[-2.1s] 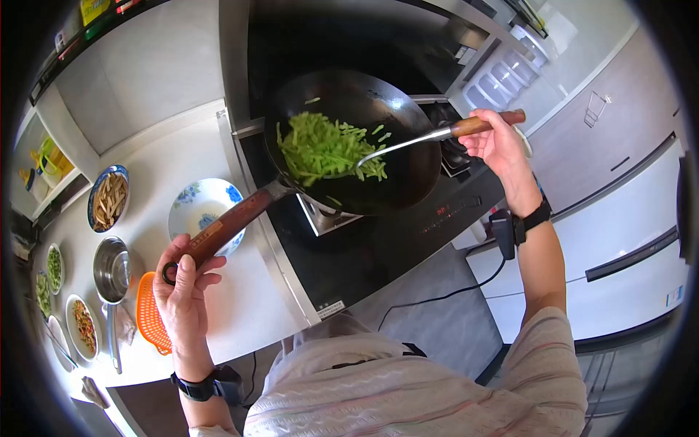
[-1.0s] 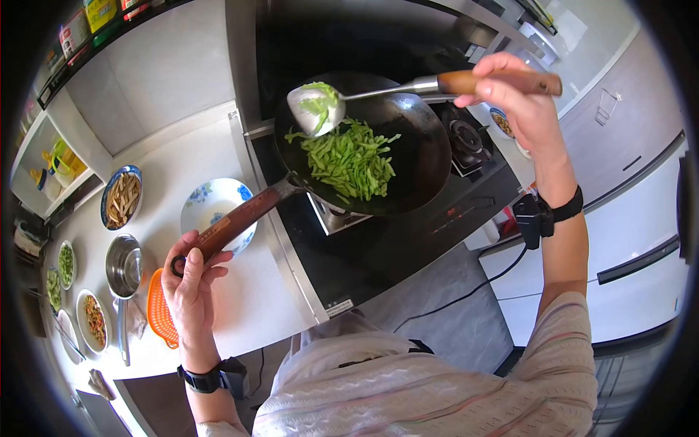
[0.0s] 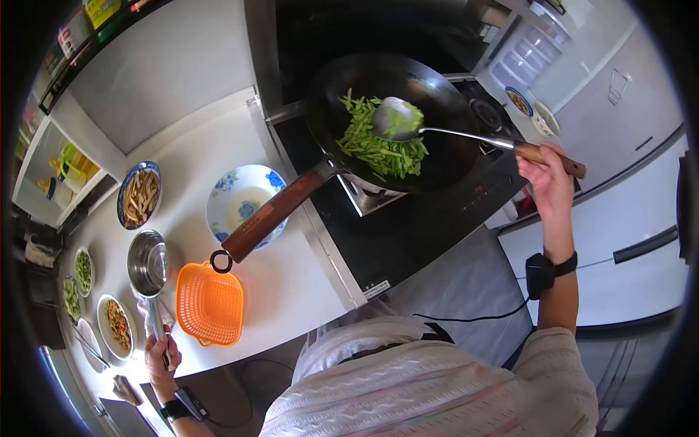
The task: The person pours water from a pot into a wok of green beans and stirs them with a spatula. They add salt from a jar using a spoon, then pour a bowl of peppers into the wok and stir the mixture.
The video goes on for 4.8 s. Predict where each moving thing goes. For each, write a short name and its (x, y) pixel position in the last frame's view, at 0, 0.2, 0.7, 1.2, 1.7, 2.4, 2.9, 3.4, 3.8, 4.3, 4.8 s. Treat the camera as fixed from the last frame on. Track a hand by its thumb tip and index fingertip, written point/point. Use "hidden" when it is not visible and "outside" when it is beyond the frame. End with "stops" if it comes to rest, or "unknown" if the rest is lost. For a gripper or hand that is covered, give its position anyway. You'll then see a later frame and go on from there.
metal spatula with wooden handle: (481, 139) (465, 135) (463, 130) (479, 130) (480, 132) (481, 133) (471, 132) (508, 104) (475, 115) (482, 100) (472, 141)
small steel saucepan: (149, 263) (150, 259) (127, 183) (330, 83) (372, 87) (368, 78) (120, 184) (149, 263) stops
sliced green beans: (380, 140) (385, 143) (393, 140) (408, 140) (408, 140) (408, 140) (384, 140) (366, 140) (368, 121) (376, 124) (400, 136)
left hand: (159, 336)/(167, 330) (164, 332)/(167, 326) (126, 310)/(134, 296) (335, 193)/(339, 194) (393, 168)/(386, 180) (384, 160)/(384, 169) (127, 306)/(138, 297) (158, 337)/(162, 331) (163, 332)/(165, 331) (241, 265)/(221, 227) (241, 247)/(234, 225)
right hand: (547, 148)/(540, 141) (526, 144)/(520, 137) (518, 135)/(511, 126) (526, 129)/(517, 124) (526, 130)/(517, 125) (528, 131)/(518, 126) (531, 124)/(514, 120) (572, 80)/(562, 79) (524, 96)/(516, 98) (538, 99)/(531, 93) (526, 143)/(515, 139)

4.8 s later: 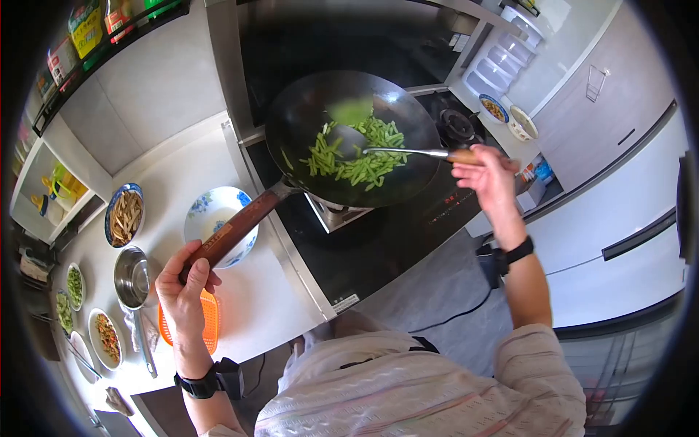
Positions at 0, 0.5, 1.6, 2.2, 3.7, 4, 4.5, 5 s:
metal spatula with wooden handle: (428, 153) (480, 115) (423, 153) (461, 112) (433, 164) (441, 125) (400, 127) (411, 96)
sliced green beans: (356, 153) (349, 147) (343, 152) (342, 146) (337, 150) (348, 153) (350, 155) (350, 133)
right hand: (483, 149)/(473, 146) (526, 105)/(521, 103) (475, 150)/(467, 149) (504, 71)/(500, 74) (486, 167)/(480, 166) (493, 124)/(489, 120) (476, 141)/(471, 128) (469, 74)/(460, 69)

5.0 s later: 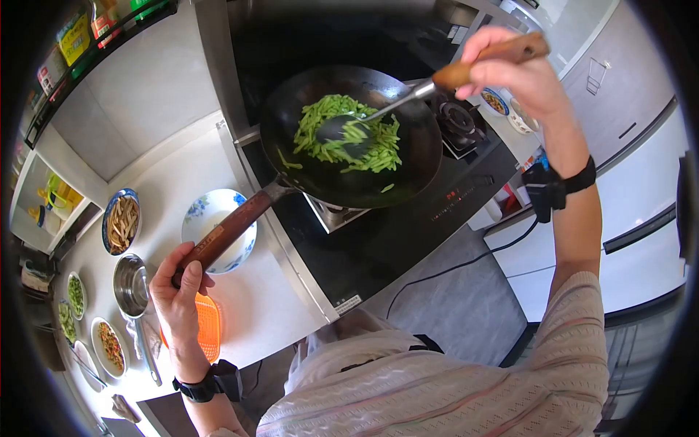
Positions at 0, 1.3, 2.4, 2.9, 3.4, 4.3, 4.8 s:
metal spatula with wooden handle: (415, 93) (439, 130) (445, 152) (433, 144) (368, 175) (388, 142) (413, 127)
glass salt jar with blue rim: (49, 220) (49, 220) (49, 220) (49, 220) (53, 217) (54, 287) (83, 387)
sliced green beans: (349, 133) (328, 156) (349, 135) (333, 144) (290, 145) (306, 154) (360, 152)
left hand: (196, 263)/(191, 245) (196, 264)/(192, 245) (198, 270)/(190, 249) (59, 320)/(52, 308) (52, 219)/(41, 223) unknown
right hand: (478, 70)/(468, 64) (513, 120)/(506, 113) (505, 155)/(492, 153) (457, 185)/(456, 176) (350, 238)/(345, 218) (408, 176)/(411, 161) (476, 141)/(472, 135)

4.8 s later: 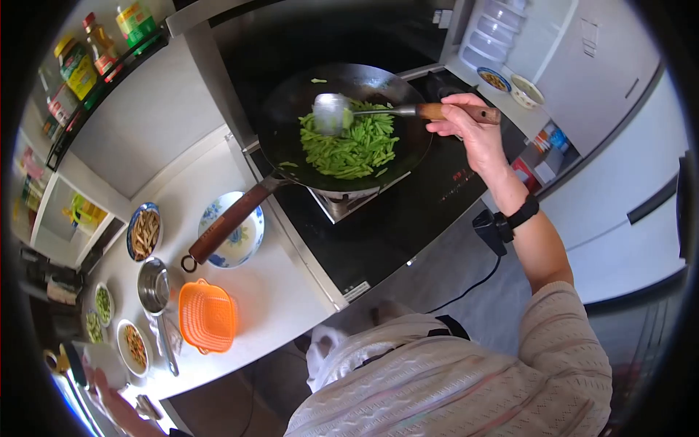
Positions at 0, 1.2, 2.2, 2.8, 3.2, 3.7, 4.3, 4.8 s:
metal spatula with wooden handle: (398, 110) (382, 176) stops
glass salt jar with blue rim: (96, 364) (340, 237) (341, 185) (305, 170) (310, 192) (317, 192) (323, 194) (338, 194)
white spoon with yellow lid handle: hidden (406, 199) (395, 157) (379, 95) (373, 77) (409, 98) (406, 92) (380, 150)
left hand: (102, 377)/(84, 366) (349, 265)/(325, 210) (343, 211)/(320, 158) (319, 195)/(279, 156) (322, 223)/(283, 178) (329, 222)/(292, 178) (333, 221)/(300, 178) (345, 224)/(315, 179)
right hand: (447, 108)/(444, 103) (415, 200)/(420, 185) (409, 140)/(410, 162) (398, 84)/(399, 99) (388, 70)/(392, 82) (424, 89)/(427, 101) (428, 71)/(428, 89) (392, 127)/(401, 148)

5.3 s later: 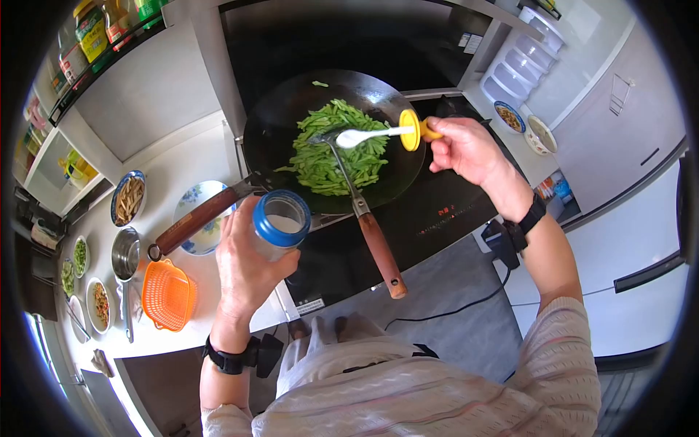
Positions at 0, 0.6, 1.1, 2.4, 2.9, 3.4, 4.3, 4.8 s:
metal spatula with wooden handle: (356, 198) (356, 198) (356, 198) (356, 198) (356, 198) (401, 103) (362, 121) (459, 103)
glass salt jar with blue rim: (280, 224) (264, 240) (207, 281) (64, 188) stops
white spoon with yellow lid handle: (407, 130) (409, 102) (190, 274) (54, 180) stops
sliced green beans: (339, 147) (339, 147) (339, 147) (339, 147) (339, 147) (326, 148) (303, 161) (326, 158)
left hand: (289, 251)/(261, 201) (282, 266)/(242, 213) (242, 310)/(213, 234) (71, 183)/(68, 191) (72, 212)/(72, 197) (179, 248)/(174, 222) stops
right hand: (433, 119)/(427, 138) (433, 93)/(430, 109) (218, 248)/(230, 230) (401, 171)/(404, 170) (352, 258)/(327, 208) (407, 99)/(406, 96) (377, 117)/(369, 107) (468, 49)/(472, 63)

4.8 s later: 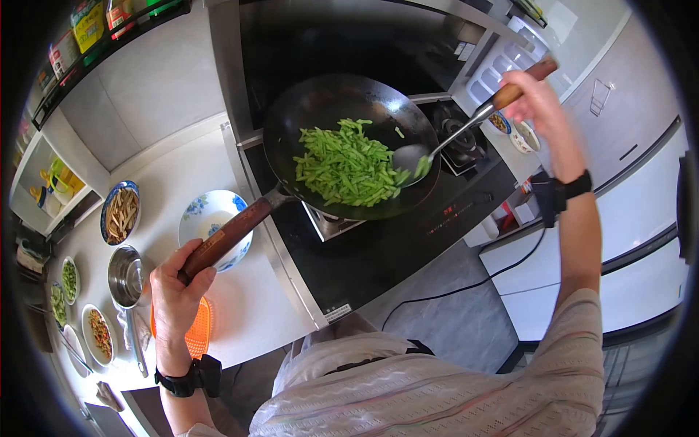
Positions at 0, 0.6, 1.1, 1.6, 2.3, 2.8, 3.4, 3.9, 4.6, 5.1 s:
metal spatula with wooden handle: (476, 116) (425, 111) (434, 162) (478, 113) (410, 105) (433, 96) (438, 177) (466, 132) (401, 118) (482, 113)
sliced green beans: (347, 165) (329, 167) (353, 158) (349, 157) (321, 152) (352, 152) (349, 163) (345, 163) (325, 164) (353, 150)
right hand: (503, 76)/(502, 86) (480, 92)/(469, 92) (484, 149)/(471, 158) (505, 76)/(506, 85) (453, 79)/(447, 82) (464, 88)/(460, 86) (481, 172)/(472, 175) (513, 116)/(509, 119) (454, 105)/(447, 100) (515, 76)/(513, 83)

